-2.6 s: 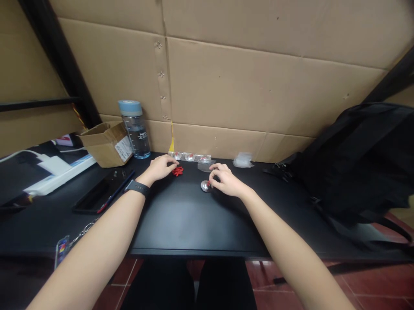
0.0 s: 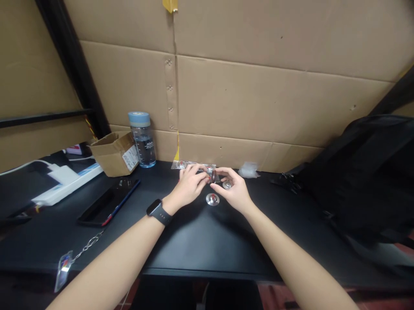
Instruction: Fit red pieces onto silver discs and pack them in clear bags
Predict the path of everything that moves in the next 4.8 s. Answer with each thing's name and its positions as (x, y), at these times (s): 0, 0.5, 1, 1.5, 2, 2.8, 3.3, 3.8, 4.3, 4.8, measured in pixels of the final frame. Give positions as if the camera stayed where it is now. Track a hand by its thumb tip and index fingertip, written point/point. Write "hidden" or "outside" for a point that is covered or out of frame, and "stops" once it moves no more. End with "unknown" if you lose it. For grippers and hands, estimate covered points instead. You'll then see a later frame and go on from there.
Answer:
silver disc: (212, 199) (212, 199) (212, 199) (212, 199) (212, 199) (213, 183) (214, 181) (229, 181) (225, 196) (220, 190)
silver disc: (213, 176) (214, 176) (211, 178) (213, 178) (213, 184) (210, 182) (212, 180) (229, 181) (225, 196) (220, 190)
small clear plastic bag: (212, 178) (212, 178) (212, 178) (212, 178) (212, 178) (212, 178) (212, 178) (212, 178) (215, 189) (210, 187)
left hand: (208, 179)/(209, 181) (209, 178)/(209, 178) (209, 178)/(210, 179) (211, 179)/(210, 180) (212, 189)/(211, 189) (209, 182)/(209, 183) (212, 183)/(211, 183) (208, 194)/(208, 190) (205, 204)/(214, 202) (203, 204)/(216, 206)
right hand: (213, 184)/(215, 171) (214, 186)/(217, 172) (211, 189)/(214, 174) (216, 180)/(213, 182) (215, 184)/(214, 186) (216, 184)/(216, 184) (214, 185)/(210, 176) (222, 188)/(220, 175) (223, 208)/(219, 189) (218, 202)/(215, 189)

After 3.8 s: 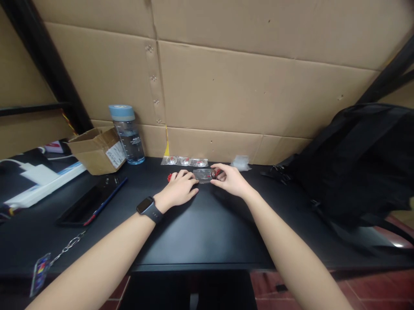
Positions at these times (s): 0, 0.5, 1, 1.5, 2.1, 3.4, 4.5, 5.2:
silver disc: (219, 175) (214, 189) (209, 184) (202, 180) (202, 180) (199, 177) hidden hidden
silver disc: (219, 175) (215, 189) (210, 184) (203, 180) hidden hidden hidden hidden
small clear plastic bag: (203, 175) (204, 183) (199, 181) (200, 184) (202, 188) (199, 177) (216, 166) (214, 163)
left hand: (199, 189)/(199, 185) (195, 199)/(204, 196) (193, 199)/(206, 200) (193, 199)/(206, 201) (192, 190)/(197, 184) (193, 178)/(195, 168) (186, 175)/(188, 171) (177, 173)/(178, 170)
right hand: (212, 182)/(210, 169) (213, 202)/(209, 183) (208, 196)/(206, 183) (204, 183)/(205, 175) (209, 188)/(206, 183) (205, 180)/(204, 171) (221, 167)/(219, 168) (240, 173)/(235, 168)

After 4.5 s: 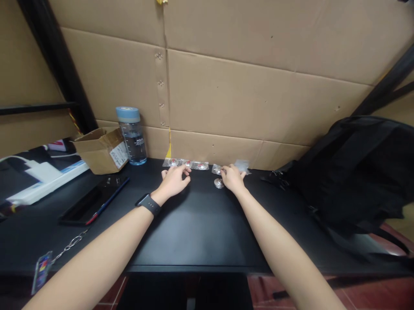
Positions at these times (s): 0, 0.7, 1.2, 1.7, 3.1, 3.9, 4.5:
silver disc: (219, 183) (219, 183) (219, 183) hidden (219, 182) (205, 175) (204, 173)
small clear plastic bag: hidden (239, 169) (238, 169) (204, 176) stops
small red plastic piece: hidden hidden hidden hidden (192, 183) (203, 175) hidden
left hand: (188, 177)/(190, 173) (178, 175)/(179, 172) (176, 174)/(175, 173) (171, 175)/(179, 176) (189, 184)/(194, 181) (202, 177)/(202, 178) (202, 176)/(202, 178)
right hand: (221, 171)/(220, 172) (240, 177)/(235, 172) (240, 170)/(238, 170) (208, 181)/(205, 178) (225, 189)/(221, 181) (207, 184)/(206, 170) (202, 185)/(203, 169)

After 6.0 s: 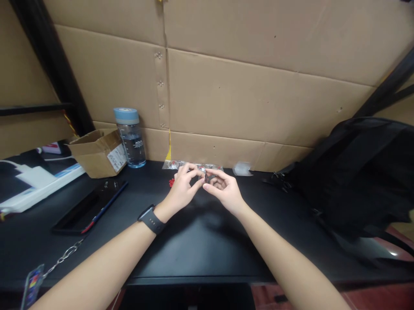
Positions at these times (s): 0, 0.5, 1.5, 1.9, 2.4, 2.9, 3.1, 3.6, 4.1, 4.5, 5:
silver disc: (205, 177) (204, 176) (208, 186) (208, 202) stops
silver disc: hidden hidden hidden (221, 186) (221, 186) (226, 183) (227, 172) (204, 174) stops
small red plastic piece: hidden (203, 179) (207, 188) (211, 200) stops
left hand: (203, 178)/(204, 178) (201, 179)/(203, 177) (207, 191)/(207, 185) (171, 173)/(176, 174) (168, 176)/(175, 178) (171, 177)/(171, 178) (172, 174)/(172, 177) (201, 176)/(203, 178) stops
right hand: (204, 186)/(205, 170) (204, 186)/(206, 172) (211, 183)/(209, 185) (214, 189)/(213, 191) (220, 190)/(220, 185) (224, 187)/(225, 178) (224, 178)/(226, 171) (205, 187)/(209, 172) (204, 187)/(208, 174) (205, 187)/(208, 173) (205, 180)/(207, 178)

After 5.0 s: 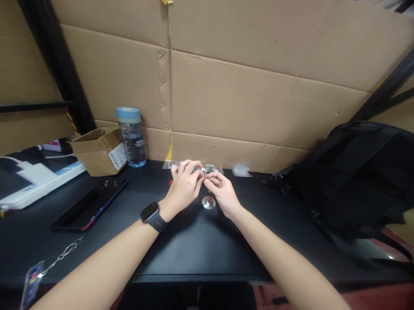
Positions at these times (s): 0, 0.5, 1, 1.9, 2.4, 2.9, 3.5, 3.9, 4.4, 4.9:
silver disc: (208, 202) (208, 202) (208, 202) (208, 192) (209, 184) (230, 185) (221, 197) (215, 191) (210, 187) (209, 187)
silver disc: (204, 174) (207, 177) (208, 184) (201, 181) (206, 183) (229, 185) (221, 197) (215, 191) (210, 187) hidden
small clear plastic bag: (207, 179) (207, 179) (207, 179) (207, 179) (207, 179) (207, 179) (207, 186) (205, 186) (206, 192) (207, 194)
small red plastic piece: hidden hidden (207, 186) (199, 181) (204, 181) (225, 180) (221, 195) (215, 189) hidden hidden
left hand: (201, 178)/(204, 179) (203, 175)/(204, 175) (210, 192)/(209, 190) (199, 181)/(199, 183) (206, 181)/(205, 182) (205, 195)/(206, 186) (205, 211)/(210, 201) (203, 213)/(211, 204) (200, 216)/(212, 207) (200, 199)/(204, 189)
right hand: (205, 181)/(207, 179) (208, 178)/(206, 182) (209, 182)/(208, 185) (212, 192)/(212, 193) (210, 182)/(209, 176) (220, 186)/(220, 174) (217, 207)/(220, 200) (212, 201)/(212, 194) (211, 188)/(210, 182) (217, 191)/(212, 188)

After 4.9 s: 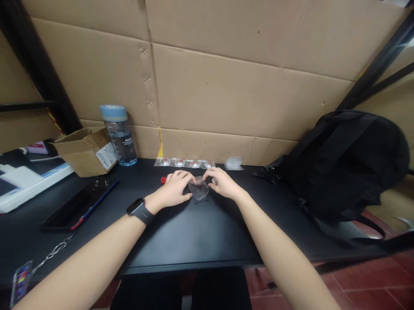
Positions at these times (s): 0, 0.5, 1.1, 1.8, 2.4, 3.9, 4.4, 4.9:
silver disc: (199, 181) (197, 182) (197, 183) (195, 180) (174, 157) hidden hidden hidden
small clear plastic bag: (199, 189) (197, 180) (197, 183) (196, 180) (173, 157) (171, 161) stops
small clear plastic bag: hidden hidden hidden hidden (233, 162) (192, 173) (195, 177) (195, 177)
left hand: (190, 193)/(195, 183) (188, 182)/(187, 184) (194, 189)/(197, 172) (191, 180)/(191, 167) (168, 159)/(165, 148) (168, 178)/(170, 178) (171, 181)/(170, 183) (169, 177)/(168, 180)
right hand: (207, 184)/(203, 182) (204, 183)/(206, 185) (200, 190)/(197, 182) (203, 181)/(203, 174) (227, 171)/(225, 168) (200, 187)/(193, 182) (217, 186)/(213, 177) (216, 185)/(214, 179)

